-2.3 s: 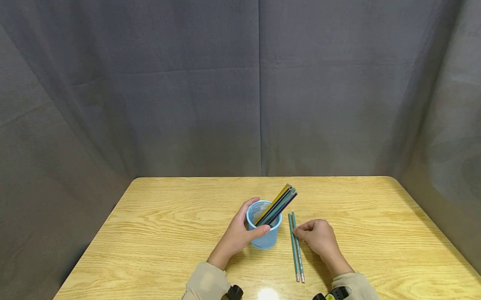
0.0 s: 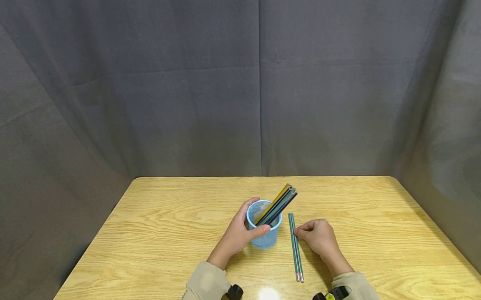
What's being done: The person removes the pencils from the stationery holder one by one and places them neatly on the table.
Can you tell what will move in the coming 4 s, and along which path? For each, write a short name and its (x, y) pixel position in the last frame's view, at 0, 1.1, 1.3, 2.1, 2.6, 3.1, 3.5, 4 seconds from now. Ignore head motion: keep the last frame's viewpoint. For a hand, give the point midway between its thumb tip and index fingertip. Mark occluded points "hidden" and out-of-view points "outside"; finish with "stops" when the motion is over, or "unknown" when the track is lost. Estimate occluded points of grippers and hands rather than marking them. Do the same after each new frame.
right hand: (294, 227) (295, 225) (295, 223) (294, 216) (295, 211) (293, 208) (290, 207) (285, 208)

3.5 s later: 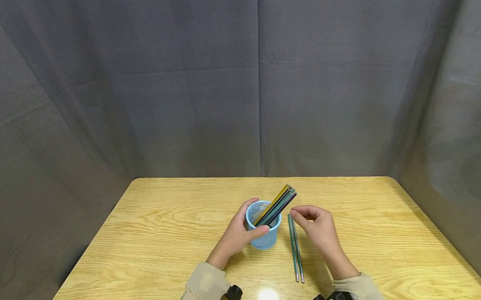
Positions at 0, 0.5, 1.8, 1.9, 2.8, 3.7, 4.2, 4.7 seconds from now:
dark blue pencil: (280, 212) (280, 212) (280, 213) (280, 214) (281, 214) (291, 207) (295, 204) (298, 202)
right hand: (289, 207) (284, 208) (278, 211) (278, 212) (280, 211) (289, 203) (294, 200) (296, 198)

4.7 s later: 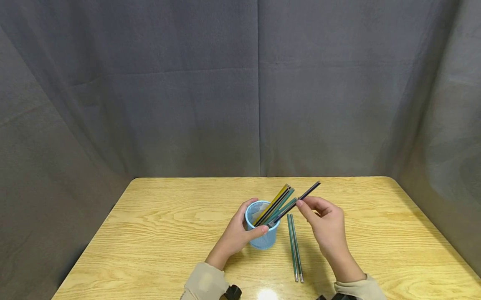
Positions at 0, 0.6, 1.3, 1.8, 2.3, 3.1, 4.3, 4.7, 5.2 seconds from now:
dark blue pencil: (298, 202) (302, 199) (307, 198) (310, 200) (310, 204) (309, 209) (306, 217) (305, 220) (304, 223)
right hand: (296, 198) (301, 196) (307, 193) (310, 192) (309, 193) (306, 196) (303, 202) (303, 204) (301, 207)

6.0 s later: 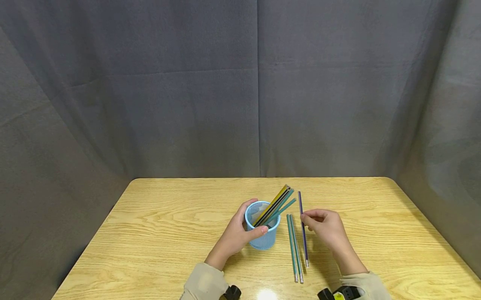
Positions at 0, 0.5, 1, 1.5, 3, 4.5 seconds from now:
dark blue pencil: (304, 228) (303, 233) (302, 236) (302, 238) (299, 245) (298, 248)
right hand: (299, 212) (299, 215) (297, 218) (297, 220) (295, 228) (296, 230)

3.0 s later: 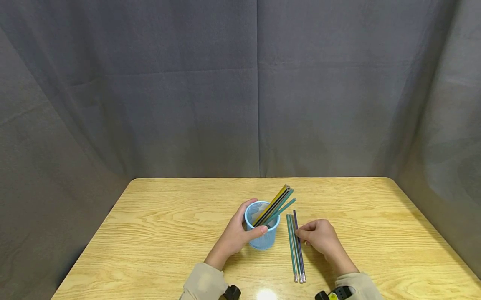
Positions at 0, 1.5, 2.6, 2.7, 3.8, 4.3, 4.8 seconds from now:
right hand: (294, 228) (295, 230) (295, 225) (295, 225) (296, 214) (295, 210) (293, 207)

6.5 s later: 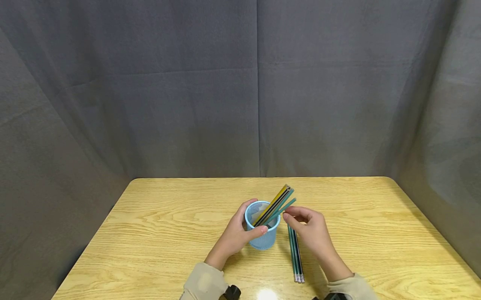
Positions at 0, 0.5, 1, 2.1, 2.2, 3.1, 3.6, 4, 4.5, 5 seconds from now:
green pencil: (278, 213) (278, 213) (278, 216) (282, 213) (282, 213) (287, 210) (291, 207) (294, 204) (297, 203) (301, 202)
right hand: (282, 209) (279, 211) (278, 214) (282, 210) (283, 209) (288, 204) (292, 202) (296, 200) (298, 199) (302, 197)

